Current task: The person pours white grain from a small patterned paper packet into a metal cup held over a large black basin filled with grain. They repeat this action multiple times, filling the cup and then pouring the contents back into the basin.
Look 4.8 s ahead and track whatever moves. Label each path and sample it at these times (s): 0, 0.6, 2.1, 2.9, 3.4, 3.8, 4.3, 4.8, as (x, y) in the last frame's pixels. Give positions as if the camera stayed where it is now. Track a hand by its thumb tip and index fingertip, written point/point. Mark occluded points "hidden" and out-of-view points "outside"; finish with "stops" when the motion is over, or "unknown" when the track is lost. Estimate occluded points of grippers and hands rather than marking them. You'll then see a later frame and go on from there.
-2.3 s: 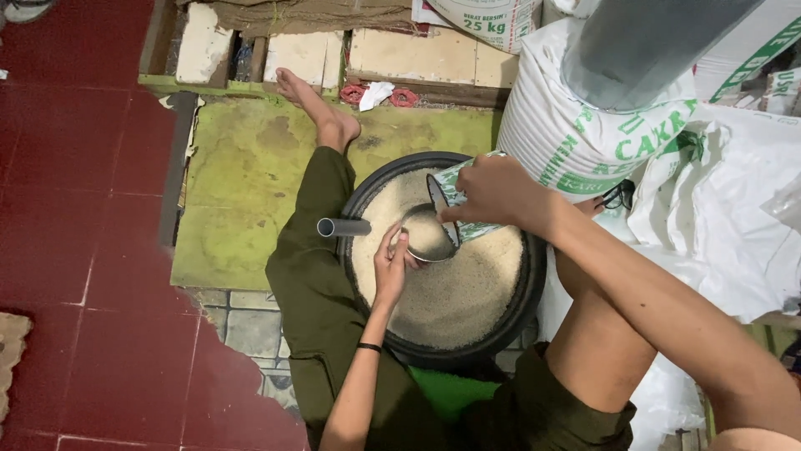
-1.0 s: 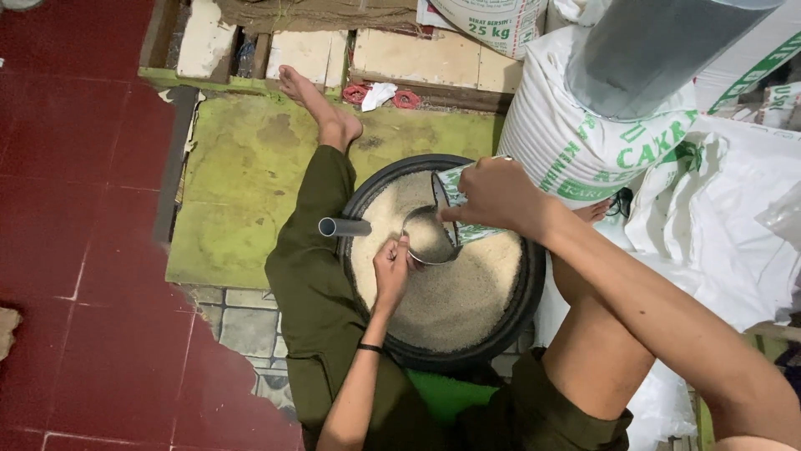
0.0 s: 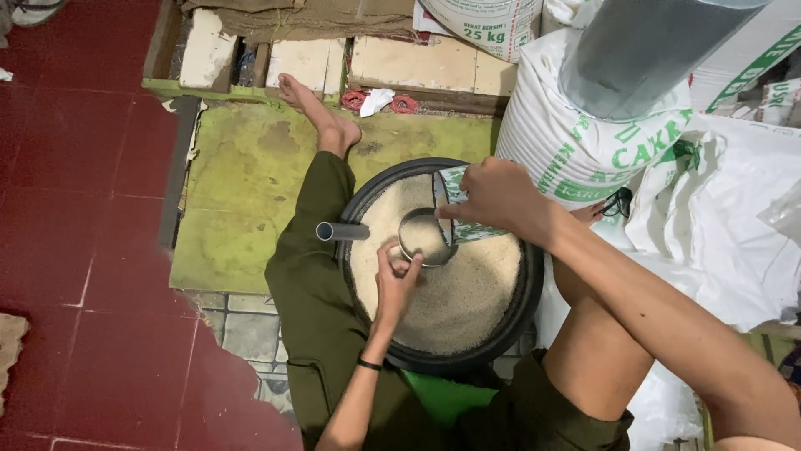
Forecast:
left hand: (419, 258)/(400, 243) (419, 254)/(398, 223) (411, 253)/(395, 222) (411, 259)/(395, 222) (404, 254)/(394, 226) (410, 258)/(393, 224) (406, 258)/(398, 226) (414, 259)/(400, 225)
right hand: (441, 217)/(477, 198) (440, 221)/(469, 194) (442, 224)/(478, 210) (442, 229)/(481, 215) (447, 230)/(483, 216) (448, 229)/(486, 216) (448, 235)/(481, 214) (452, 235)/(483, 217)

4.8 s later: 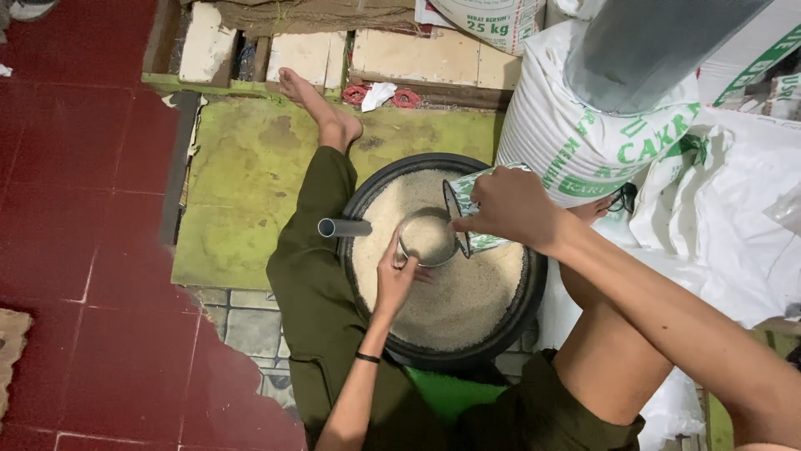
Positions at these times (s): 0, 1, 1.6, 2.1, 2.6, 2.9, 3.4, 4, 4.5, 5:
left hand: (415, 256)/(402, 221) (410, 252)/(400, 224) (406, 242)/(401, 222) (408, 252)/(399, 224) (411, 246)/(404, 227) (406, 236)/(404, 227) (403, 234)/(397, 241) (404, 235)/(399, 249) (408, 244)/(404, 253) (411, 246)/(411, 262)
right hand: (454, 231)/(486, 214) (450, 224)/(487, 211) (443, 226)/(471, 201) (440, 227)/(472, 211) (440, 226)/(473, 209) (444, 225)/(478, 209) (446, 224)/(476, 201) (448, 219)/(483, 203) (449, 218)/(483, 195) (450, 217)/(492, 200)

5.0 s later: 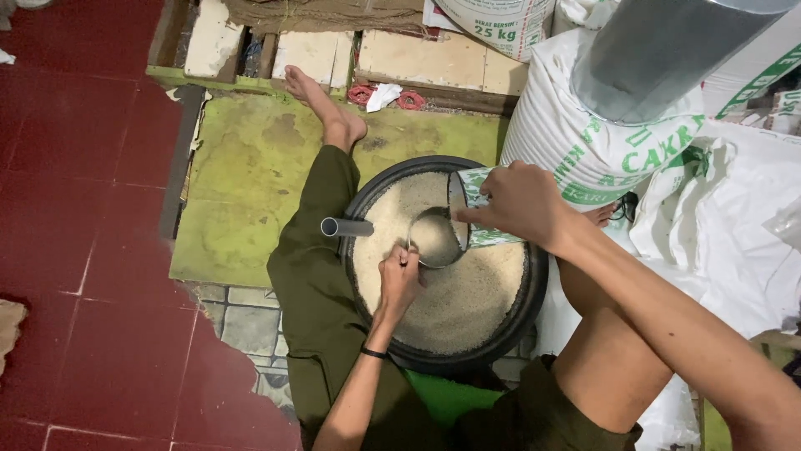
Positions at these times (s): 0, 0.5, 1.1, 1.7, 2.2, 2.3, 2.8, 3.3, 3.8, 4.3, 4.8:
left hand: (414, 247)/(414, 263) (421, 254)/(422, 276) (418, 246)/(425, 273) (418, 247)/(428, 276) (417, 245)/(425, 273) (417, 246)/(427, 275) (416, 246)/(424, 273) (414, 244)/(421, 271) (415, 248)/(423, 274) (415, 253)/(430, 273) (415, 254)/(427, 279)

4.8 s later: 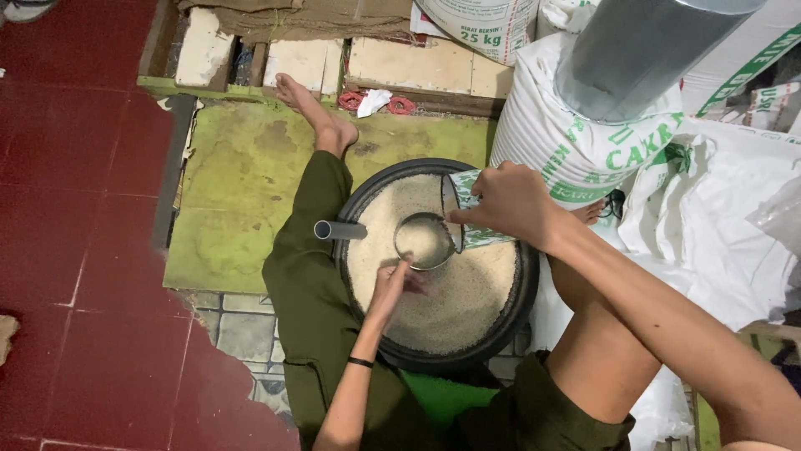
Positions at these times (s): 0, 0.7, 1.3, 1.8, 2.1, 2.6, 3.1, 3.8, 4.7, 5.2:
green and white patterned container: (486, 208) (486, 210) (489, 211) (490, 214) (488, 216) (487, 219) (484, 220) (494, 214) stops
left hand: (408, 256)/(420, 280) (411, 264)/(424, 273) (400, 249)/(408, 277) (393, 244)/(404, 270) (395, 244)/(404, 271) (398, 246)/(406, 274) (405, 254)/(404, 275) (400, 251)/(406, 274) (399, 248)/(406, 267) (404, 255)/(412, 276)
right hand: (451, 221)/(481, 195) (450, 227)/(479, 202) (452, 230)/(480, 203) (453, 234)/(482, 210) (452, 239)/(480, 218) (451, 244)/(487, 226) (453, 246)/(488, 233) (454, 243)/(488, 224) (456, 254)/(487, 237) (454, 248)/(486, 230)

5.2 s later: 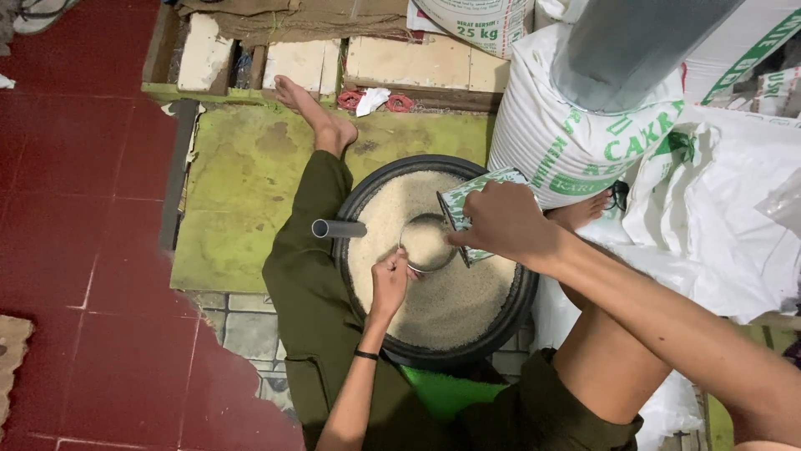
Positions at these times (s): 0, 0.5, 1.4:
green and white patterned container: (488, 215) (488, 211) (469, 204)
left hand: (404, 253)/(412, 274) (402, 246)/(408, 269) (398, 243)/(402, 236)
right hand: (450, 245)/(482, 226) (451, 235)/(479, 216) (431, 233)/(463, 218)

